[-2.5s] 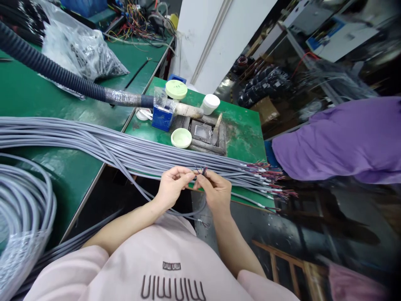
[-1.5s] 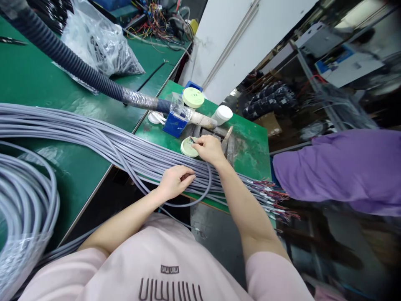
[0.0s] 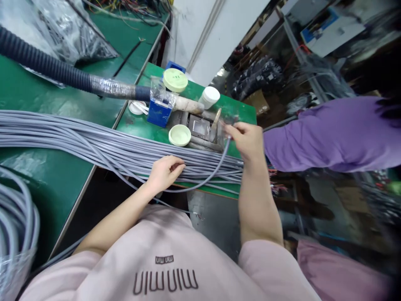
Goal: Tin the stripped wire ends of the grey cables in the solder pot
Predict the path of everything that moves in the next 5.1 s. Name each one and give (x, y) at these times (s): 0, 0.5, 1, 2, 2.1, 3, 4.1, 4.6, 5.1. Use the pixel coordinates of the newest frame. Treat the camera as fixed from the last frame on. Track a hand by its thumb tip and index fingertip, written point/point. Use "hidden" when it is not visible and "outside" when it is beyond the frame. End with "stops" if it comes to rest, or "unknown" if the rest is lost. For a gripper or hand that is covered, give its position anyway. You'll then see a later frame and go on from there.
grey cable with stripped wire ends: (206, 181) (187, 206) hidden hidden hidden hidden hidden hidden hidden
grey cable with stripped wire ends: hidden (226, 191) (228, 216) (201, 230) (201, 230) (197, 227) (203, 210) (197, 198) (196, 191)
left hand: (184, 165)/(184, 165) (202, 183)/(201, 182) (211, 198)/(209, 193) (210, 176)/(202, 173) (208, 174)/(204, 170) (200, 169)/(194, 169) (206, 178)/(202, 177) (194, 168)/(192, 165) (180, 165)/(181, 165)
right hand: (226, 129)/(226, 138) (232, 219)/(231, 217) (260, 195)/(248, 191) (207, 187)/(197, 189) (206, 187)/(197, 189) (197, 186)/(191, 189) (206, 178)/(204, 176) (197, 148)/(194, 151) (181, 132)/(182, 136)

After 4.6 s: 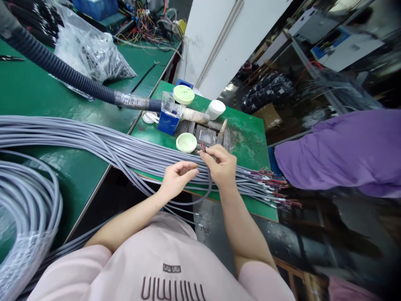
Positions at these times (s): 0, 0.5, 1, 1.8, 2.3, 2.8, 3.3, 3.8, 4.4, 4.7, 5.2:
grey cable with stripped wire ends: (200, 200) (200, 197) (211, 188) (211, 185) (206, 189) (203, 195) (213, 186) (212, 185) (200, 202) (195, 212) (194, 220)
left hand: (198, 171)/(197, 168) (185, 169)/(186, 170) (184, 170)/(185, 169) (185, 169)/(186, 168) (185, 169)/(185, 168) (184, 169)/(185, 169) (185, 169)/(186, 169) (184, 169)/(186, 169) (188, 163)/(186, 154) (183, 156)/(183, 154) (193, 166)/(192, 158)
right hand: (201, 152)/(198, 155) (188, 140)/(188, 143) (207, 131)/(208, 136) (212, 136)/(212, 137) (202, 133)/(203, 137) (187, 139)/(187, 141) (214, 134)/(215, 138) (213, 136)/(213, 137) (199, 145)/(202, 152) (184, 154)/(187, 163) (196, 168)/(192, 154)

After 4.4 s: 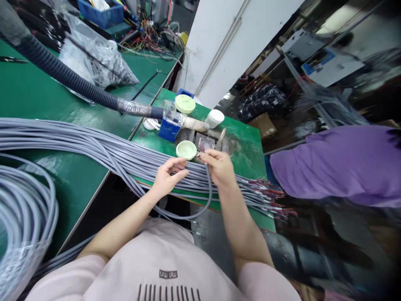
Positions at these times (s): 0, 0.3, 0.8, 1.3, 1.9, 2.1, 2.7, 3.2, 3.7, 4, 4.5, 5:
grey cable with stripped wire ends: (200, 212) (196, 224) (195, 232) (192, 243) (189, 245) (189, 245) (192, 240) (222, 206) (206, 197) (203, 197) (212, 169) (193, 163)
left hand: (189, 171)/(187, 163) (185, 165)/(185, 163) (194, 176)/(193, 168) (211, 204)/(207, 205) (202, 205)/(200, 208) (201, 205)/(199, 206) (191, 183)/(192, 185) (192, 257)/(210, 259) (194, 204)/(204, 197) (193, 204)/(203, 200) (195, 193)/(201, 192) (197, 193)/(201, 192)
right hand: (200, 155)/(203, 162) (186, 164)/(188, 172) (197, 178)/(194, 164) (202, 184)/(200, 185) (203, 179)/(202, 183) (197, 181)/(197, 185) (194, 199)/(188, 193) (222, 148)/(216, 145) (197, 140)/(194, 141) (191, 140)/(190, 141) (228, 131)/(225, 134) (222, 129)/(219, 130)

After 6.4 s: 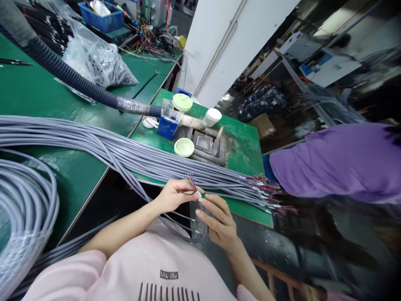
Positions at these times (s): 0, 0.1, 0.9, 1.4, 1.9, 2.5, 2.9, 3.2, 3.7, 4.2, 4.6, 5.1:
grey cable with stripped wire ends: hidden hidden hidden hidden (234, 204) (203, 226) (202, 229) (204, 227) (202, 223) (201, 232) (197, 224) (200, 201)
left hand: (201, 197)/(202, 194) (200, 195)/(201, 194) (201, 187)/(190, 197) (205, 200)/(206, 197) (214, 201)/(214, 199) (210, 189)/(210, 190) (204, 188)/(202, 188) (201, 189)/(197, 186) (197, 177)/(190, 176) (196, 185)/(195, 184) (198, 185)/(195, 186) (193, 177)/(190, 179)
right hand: (207, 217)/(195, 213) (207, 217)/(196, 214) (199, 216)/(192, 212) (235, 245)/(225, 233) (242, 207)/(235, 198) (196, 210)/(191, 209) (200, 207)/(193, 208) (200, 201)/(190, 204) (192, 197)/(185, 196) (198, 191)/(188, 193) (198, 184)/(196, 196) (199, 160)/(201, 173)

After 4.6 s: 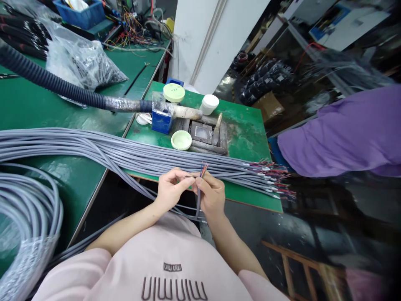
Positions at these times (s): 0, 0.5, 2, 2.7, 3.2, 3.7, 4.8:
grey cable with stripped wire ends: (196, 217) (198, 195) (212, 191) (212, 189) (202, 193) (212, 187) (200, 194)
left hand: (194, 179)/(191, 180) (189, 171)/(188, 173) (186, 170)/(186, 172) (186, 170)/(186, 172) (186, 170)/(185, 172) (186, 170)/(186, 172) (183, 165)/(182, 160)
right hand: (195, 178)/(195, 190) (194, 153)/(198, 166) (208, 131)/(209, 134) (204, 129)/(206, 134) (180, 138)/(182, 142) (203, 128)/(205, 133) (190, 149)/(190, 156)

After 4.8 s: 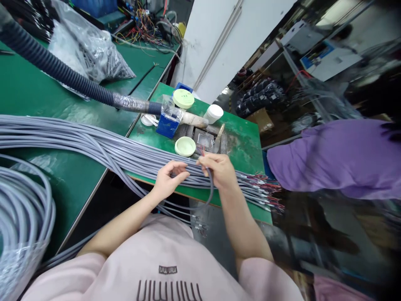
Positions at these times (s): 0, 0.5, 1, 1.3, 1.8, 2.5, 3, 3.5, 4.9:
grey cable with stripped wire ends: (206, 205) (194, 213) (191, 218) (193, 229) (188, 211) (187, 212) (191, 218) (231, 204) (219, 189)
left hand: (189, 173)/(187, 167) (191, 177)/(191, 176) (195, 184)/(198, 189) (202, 201)/(202, 206) (196, 188)/(192, 189) (194, 188)/(191, 189) (188, 176)/(188, 179) (201, 240)/(211, 235) (183, 178)/(183, 174)
right hand: (198, 158)/(198, 165) (193, 178)/(188, 168) (197, 186)/(190, 174) (201, 182)/(197, 181) (203, 176)/(202, 177) (198, 174)/(198, 179) (197, 189)/(188, 186) (244, 142)/(237, 136) (225, 135)/(221, 133)

